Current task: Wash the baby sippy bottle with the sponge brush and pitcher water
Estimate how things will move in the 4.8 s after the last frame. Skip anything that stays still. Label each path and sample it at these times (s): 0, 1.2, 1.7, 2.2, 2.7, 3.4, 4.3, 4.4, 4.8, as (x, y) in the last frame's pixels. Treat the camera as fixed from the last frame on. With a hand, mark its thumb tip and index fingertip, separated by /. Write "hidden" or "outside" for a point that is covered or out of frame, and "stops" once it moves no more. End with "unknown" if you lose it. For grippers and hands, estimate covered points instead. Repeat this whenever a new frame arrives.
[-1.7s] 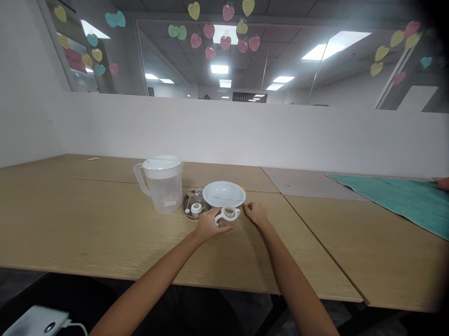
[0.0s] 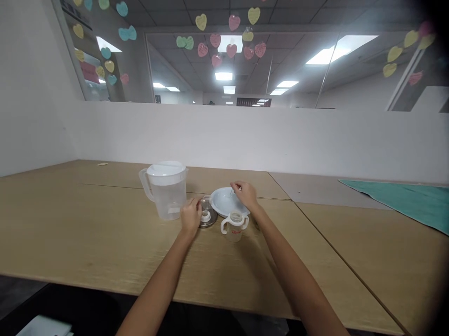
thin wire straw brush: (231, 193) (227, 195) (229, 197) (228, 197) (228, 197) (225, 204) hidden hidden hidden
clear silicone nipple with straw: (203, 202) (225, 206) (227, 208) (225, 208) stops
left hand: (200, 203)/(204, 198) (227, 210)/(228, 212) (227, 211)/(230, 213) (227, 210)/(228, 213) (226, 210)/(228, 212) stops
right hand: (232, 183)/(232, 188) (230, 173)/(234, 191) (227, 177)/(232, 194) (227, 177)/(231, 193) (228, 176)/(232, 193) (224, 191)/(229, 206) (217, 200)/(225, 207) (218, 198)/(226, 205) (222, 203)/(229, 208)

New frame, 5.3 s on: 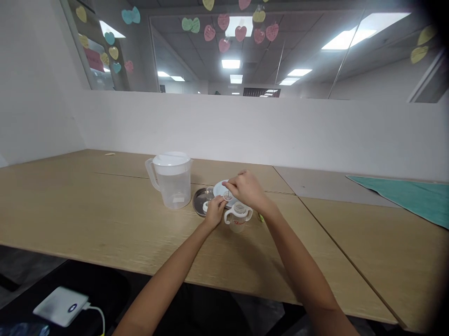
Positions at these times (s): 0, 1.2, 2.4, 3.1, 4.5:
thin wire straw brush: (227, 193) hidden (239, 188) stops
clear silicone nipple with straw: (226, 199) (230, 196) (237, 172) (234, 181) (218, 196)
white screw collar ring: (206, 207) (206, 207) hidden (204, 198) (217, 197)
left hand: (228, 199)/(231, 202) (229, 199)/(232, 203) (207, 198)/(209, 199) (211, 202)/(208, 201) (215, 200)/(215, 195)
right hand: (224, 182)/(232, 192) (234, 197)/(231, 195) (237, 175)/(234, 178) (236, 185)/(234, 188) (216, 204)/(212, 196)

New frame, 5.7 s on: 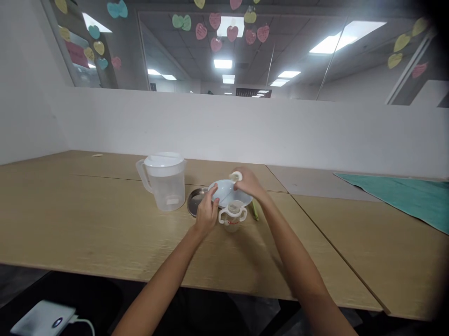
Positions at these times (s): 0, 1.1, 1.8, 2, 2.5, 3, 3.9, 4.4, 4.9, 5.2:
clear silicone nipple with straw: (236, 177) (235, 199) stops
white screw collar ring: (236, 175) (235, 204) (234, 206) (235, 206) (234, 207) (236, 205) stops
left hand: (219, 200)/(218, 188) (237, 216)/(232, 195) (239, 216)/(231, 202) (239, 217)/(234, 200) (239, 217)/(234, 203) (236, 216)/(234, 199) (203, 202)/(205, 193) (207, 206)/(209, 189) (206, 207)/(206, 189) (204, 205)/(203, 193)
right hand: (232, 183)/(231, 178) (231, 208)/(232, 202) (239, 211)/(240, 212) (243, 203)/(244, 196) (238, 204)/(242, 191) (230, 207)/(236, 197) (231, 207)/(235, 201) stops

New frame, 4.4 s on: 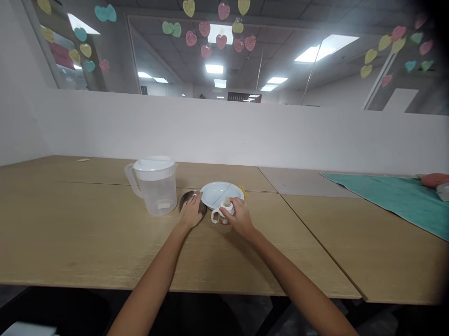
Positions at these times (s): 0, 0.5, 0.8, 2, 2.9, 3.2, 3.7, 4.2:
clear dome bottle cap: (196, 195) (195, 195) (195, 198) (214, 205) (228, 203) stops
left hand: (198, 209)/(201, 192) (198, 210)/(198, 192) (196, 209)/(195, 196) (216, 214)/(212, 203) (226, 214)/(224, 200) stops

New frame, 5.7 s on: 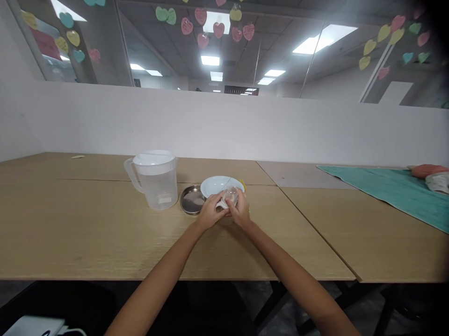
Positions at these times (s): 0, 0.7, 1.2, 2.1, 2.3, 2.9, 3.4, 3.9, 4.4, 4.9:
clear silicone nipple with straw: hidden (228, 194) (228, 195) (227, 195) (228, 195) (230, 194) (232, 196) (252, 173) (232, 193) (230, 172)
white screw collar ring: (229, 201) (227, 200) (227, 200) (227, 200) (229, 200) (230, 199) (230, 199) (245, 175) (230, 194) (230, 173)
clear dome bottle cap: (232, 195) (251, 184) (240, 193) hidden hidden hidden hidden hidden hidden hidden
right hand: (228, 198)/(230, 190) (245, 190)/(254, 177) (239, 193)/(239, 182) (224, 201)/(225, 196) (222, 203)/(227, 196) (226, 202)/(229, 185) (230, 200)/(230, 190) (249, 175)/(244, 173) (231, 199)/(229, 187) (228, 171)/(229, 168)

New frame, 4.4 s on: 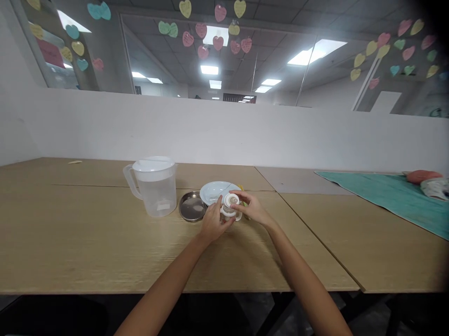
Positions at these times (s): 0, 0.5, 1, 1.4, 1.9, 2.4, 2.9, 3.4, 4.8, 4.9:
clear silicone nipple with straw: (232, 200) (230, 179) (228, 187) (226, 175) (225, 174) (231, 197) (227, 197) stops
white screw collar ring: (231, 201) (230, 179) (227, 192) (225, 179) (222, 186) (215, 197) stops
translucent pitcher with white lid: (156, 187) (156, 187) (156, 187) (156, 187) (156, 187) (156, 187) (156, 185) (159, 182) (182, 177) (178, 174)
left hand: (234, 218)/(223, 195) (234, 220)/(223, 197) (235, 220)/(226, 198) (220, 195)/(213, 178) (230, 186)/(223, 182) (218, 200)/(213, 190) (176, 191)/(157, 186) (179, 195)/(142, 192) (185, 197)/(160, 182) (186, 197)/(155, 183)
right hand: (232, 207)/(229, 193) (228, 177)/(229, 174) (224, 189)/(226, 189) (220, 179)/(222, 175) (219, 175)/(222, 180) (230, 196)/(233, 197) (248, 192)/(247, 194) (248, 191)/(241, 194) (222, 216)/(228, 203) (223, 216)/(229, 203)

